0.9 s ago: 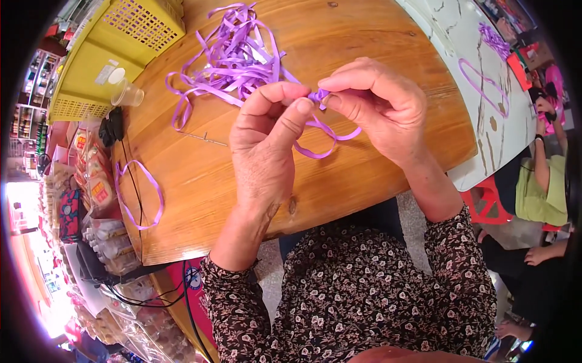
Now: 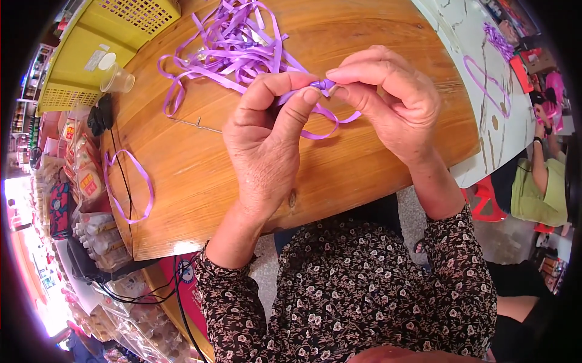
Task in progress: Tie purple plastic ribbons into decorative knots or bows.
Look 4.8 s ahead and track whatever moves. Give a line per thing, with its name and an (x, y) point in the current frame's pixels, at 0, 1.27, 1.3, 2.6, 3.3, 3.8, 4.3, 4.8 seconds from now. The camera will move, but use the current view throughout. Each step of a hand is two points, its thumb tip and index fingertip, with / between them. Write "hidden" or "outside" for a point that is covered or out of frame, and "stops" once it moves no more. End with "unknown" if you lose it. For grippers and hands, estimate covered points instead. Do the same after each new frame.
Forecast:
purple ribbon loop with knot: (324, 109) (330, 104) (331, 104) (336, 110) (340, 107) (474, 83) (490, 91) (490, 91)
left hand: (308, 90)/(306, 77) (326, 106)/(319, 102) (326, 106)/(320, 102) (311, 98)/(314, 83) (308, 103)/(310, 91) (287, 89)/(281, 66) (324, 104)/(316, 105) (320, 110)/(308, 102)
right hand: (340, 88)/(337, 76) (340, 107)/(344, 93) (340, 108)/(344, 95) (338, 99)/(332, 72) (339, 101)/(343, 97) (530, 73)/(531, 66) (391, 25)/(385, 15) (214, 49)/(217, 42)

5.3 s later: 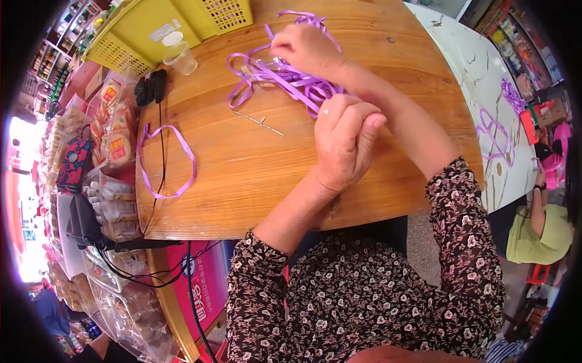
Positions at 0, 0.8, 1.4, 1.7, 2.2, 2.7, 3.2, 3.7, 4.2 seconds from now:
purple ribbon strand: (276, 45) (336, 54) (369, 49) (353, 60) (363, 101) (315, 108) (318, 111) (316, 109) (338, 107)
left hand: (382, 120)/(373, 114) (318, 80)/(300, 66) (327, 83)/(334, 83) (300, 73)/(307, 73) (302, 77)/(293, 61) (374, 102)/(374, 105) (380, 114)/(380, 117) (374, 115)/(374, 117) (370, 119)/(370, 111)
right hand: (275, 49)/(277, 46) outside (447, 11)/(435, 3) (444, 56)/(433, 50) (422, 95)/(414, 87) (396, 106)/(393, 96) (396, 110)/(392, 101) (393, 116)/(386, 105) (388, 133)/(378, 125)

